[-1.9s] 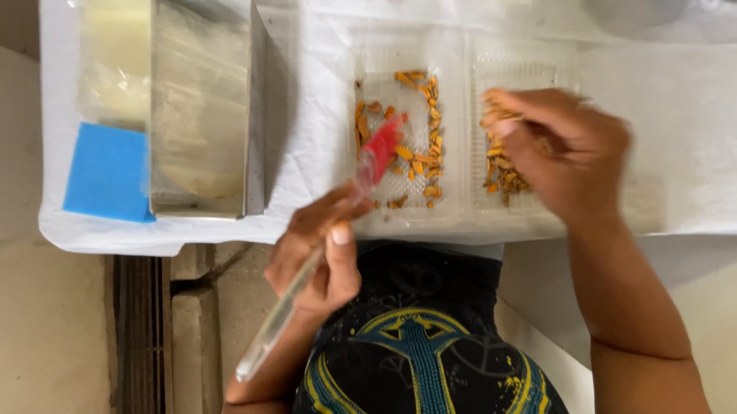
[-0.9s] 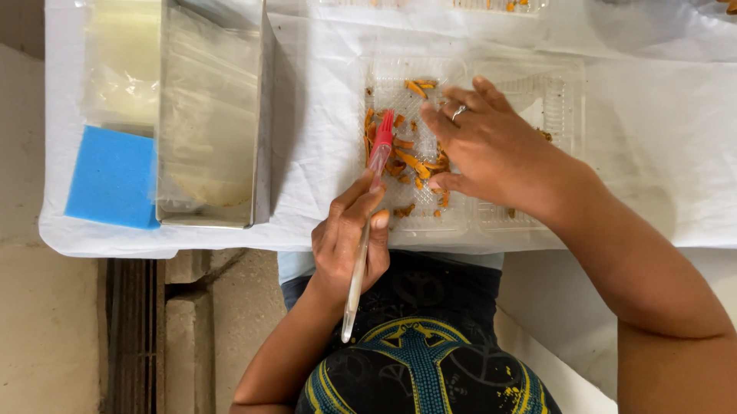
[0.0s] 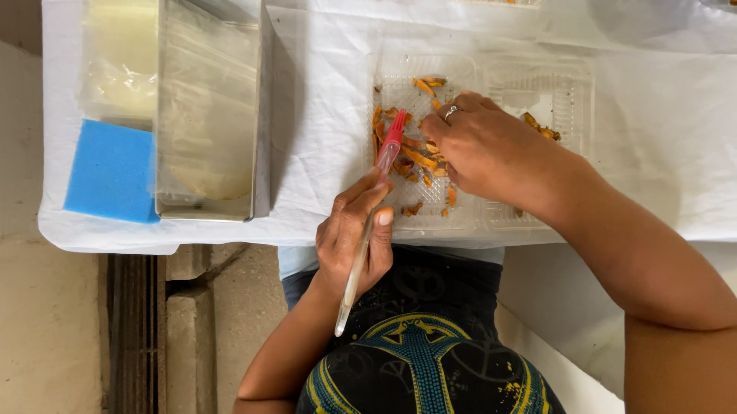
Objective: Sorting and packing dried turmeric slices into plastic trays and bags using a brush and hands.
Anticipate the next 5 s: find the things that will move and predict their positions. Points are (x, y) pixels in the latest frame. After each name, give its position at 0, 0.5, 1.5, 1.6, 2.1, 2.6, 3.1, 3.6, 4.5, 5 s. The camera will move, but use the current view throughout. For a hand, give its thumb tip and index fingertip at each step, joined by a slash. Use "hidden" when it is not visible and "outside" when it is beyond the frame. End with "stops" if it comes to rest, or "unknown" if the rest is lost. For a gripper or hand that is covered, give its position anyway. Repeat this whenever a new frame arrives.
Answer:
red silicone brush with clear handle: (373, 205) (368, 209) (370, 234) (358, 227) (348, 220) (339, 223) (342, 227) (387, 244) (375, 216) (387, 218)
pinch of dried turmeric slices: (435, 155) (429, 150) (537, 130) (599, 118) hidden hidden hidden hidden hidden hidden
pinch of dried turmeric slices: hidden hidden hidden hidden (412, 169) (405, 157) (415, 151) (458, 125) (544, 134) hidden
left hand: (387, 213)/(383, 188) (380, 218)/(378, 192) (373, 244)/(381, 221) (359, 238)/(366, 216) (353, 236)/(352, 207) (338, 235)/(348, 211) (340, 240)/(350, 219) (384, 275)/(401, 246) (385, 226)/(388, 204) (402, 227)/(397, 200)
right hand: (453, 157)/(440, 138) (428, 148)/(427, 151) (549, 131)/(558, 120) (602, 121)/(621, 119) (413, 190)/(413, 138) (413, 164)/(410, 152) (426, 170)/(422, 168) (468, 134)/(459, 120) (552, 132)/(560, 120) (437, 115)/(424, 78)

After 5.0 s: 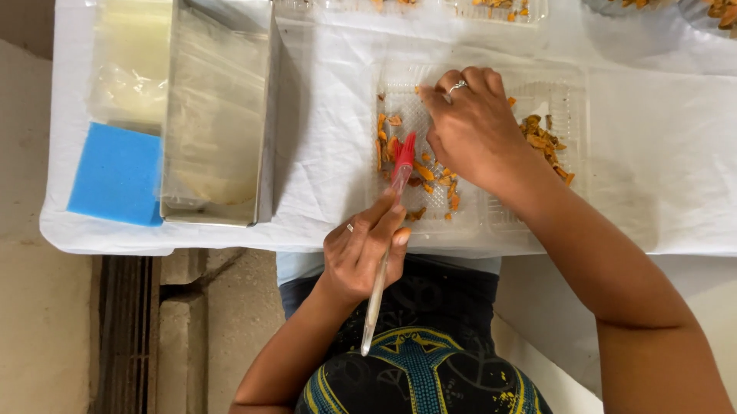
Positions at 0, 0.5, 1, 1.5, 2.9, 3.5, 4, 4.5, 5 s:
red silicone brush with clear handle: (390, 224) (389, 222) (363, 228) (364, 222) (357, 250) (363, 235) (369, 207) (371, 210) (377, 246)
pinch of dried turmeric slices: hidden hidden hidden (405, 181) (462, 139) (531, 153) hidden hidden hidden
pinch of dried turmeric slices: hidden hidden hidden hidden (440, 192) (440, 192) (425, 190) (432, 170) (442, 144)
left hand: (405, 233)/(400, 207) (398, 234)/(399, 210) (377, 272)/(370, 243) (383, 261)/(374, 227) (351, 255)/(369, 232) (363, 239)/(368, 220) (385, 220)/(384, 188) (386, 223)/(386, 192) (367, 280)/(384, 251)
right hand: (439, 126)/(427, 90) (430, 217)/(438, 143) (377, 201)/(385, 96) (398, 199)/(398, 168) (476, 147)/(470, 127) (544, 165)/(543, 142) (428, 210)/(423, 174) (441, 204)/(428, 198) (447, 154)/(443, 132)

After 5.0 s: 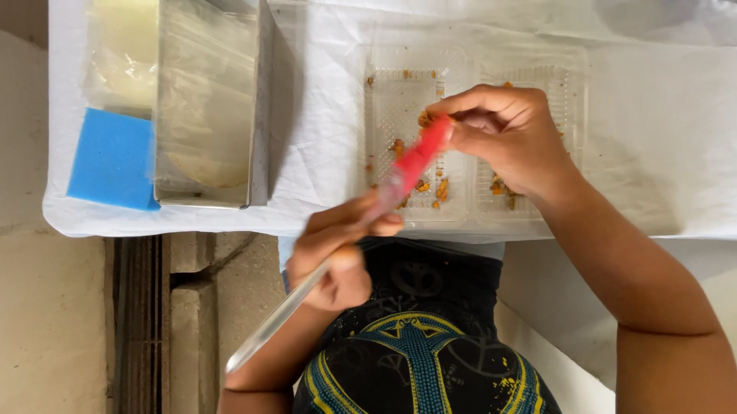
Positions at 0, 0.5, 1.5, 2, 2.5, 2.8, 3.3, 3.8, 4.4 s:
red silicone brush with clear handle: (362, 224) (335, 216) (324, 205) (352, 216) (346, 200) (366, 187) (344, 200) (310, 183) (317, 183)
pinch of dried turmeric slices: (432, 121) (487, 127) hidden hidden hidden hidden hidden hidden hidden
pinch of dried turmeric slices: hidden hidden (400, 186) (434, 123) (501, 118) hidden hidden hidden hidden
left hand: (351, 257)/(369, 229) (335, 222)/(341, 203) (315, 215)/(329, 196) (339, 247)/(354, 223) (346, 214)/(352, 196) (377, 197)/(376, 168) (344, 220)/(345, 187) (313, 210)/(299, 167) (320, 204)/(309, 163)
right hand: (439, 133)/(434, 110) (490, 134)/(486, 111) (415, 191)/(411, 182) (435, 136)/(429, 121) (487, 128)/(486, 105) (520, 171)/(522, 140) (478, 204)/(480, 163) (375, 203)/(366, 183) (402, 198)/(369, 196)

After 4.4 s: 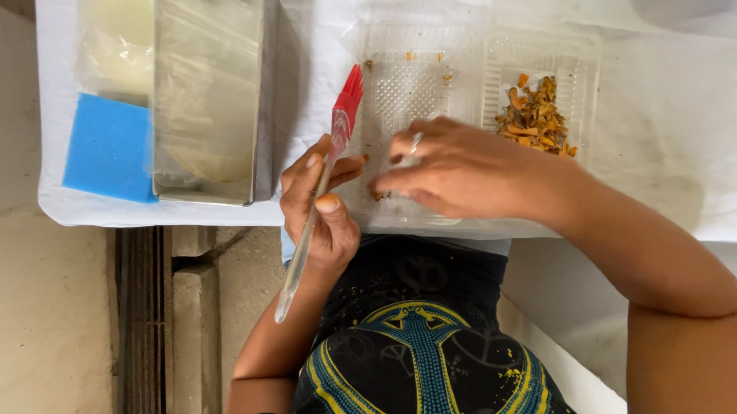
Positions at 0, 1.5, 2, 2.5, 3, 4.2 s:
red silicone brush with clear handle: (325, 182) (341, 182) (340, 218) (337, 208) (361, 189) (379, 188)
pinch of dried turmeric slices: hidden hidden (440, 130) (504, 119) hidden hidden
left hand: (328, 204)/(316, 160) (343, 206)/(330, 165) (325, 250)/(324, 222) (320, 238)/(333, 207) (368, 216)/(373, 182) (398, 192)/(399, 162)
right hand: (411, 195)/(377, 192) (450, 161)/(457, 165) (435, 144)/(441, 131) (493, 134)/(502, 120) (543, 145)/(569, 119) (461, 159)/(455, 166)

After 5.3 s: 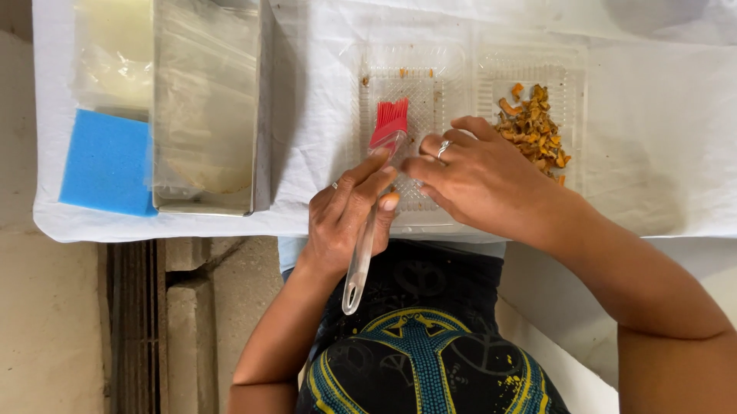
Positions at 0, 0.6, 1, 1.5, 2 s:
red silicone brush with clear handle: (373, 198) (374, 196) (389, 228) (396, 199) (390, 164)
pinch of dried turmeric slices: hidden hidden (461, 122) (527, 136) hidden
left hand: (393, 199)/(393, 170) (392, 198)/(393, 172) (382, 254)/(391, 225) (412, 221)/(415, 185) (398, 179)/(412, 145)
right hand: (425, 184)/(412, 170) (436, 175)/(422, 183) (462, 121)/(461, 108) (552, 158)/(545, 132) (564, 158)/(573, 126)

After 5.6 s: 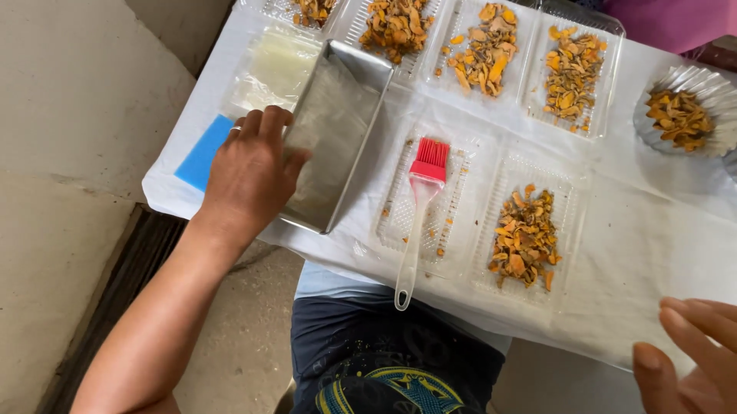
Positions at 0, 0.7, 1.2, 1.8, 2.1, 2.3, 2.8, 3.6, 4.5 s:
small clear plastic bag: (317, 132) (565, 294) (579, 266) (546, 272) (578, 273) (582, 275) (629, 263) (586, 242) (591, 232)
handful of dried turmeric slices: (526, 224) (526, 224) (526, 224) (526, 224) (526, 224) (526, 224) (521, 219) (529, 218) (585, 225)
left hand: (303, 156)/(283, 125) (524, 340)/(522, 322) (545, 286)/(560, 261) (527, 276)/(542, 240) (556, 299)/(550, 250) (584, 369)/(593, 315) (496, 242)/(523, 237) (495, 215)/(522, 216) (573, 203)/(614, 192)
right hand: (647, 345)/(673, 317) (566, 331)/(631, 192) (484, 278)/(645, 221) (495, 271)/(587, 241) (524, 284)/(612, 235) (548, 291)/(628, 230) (584, 278)/(657, 227) (533, 263)/(585, 189) (547, 256)/(627, 187)

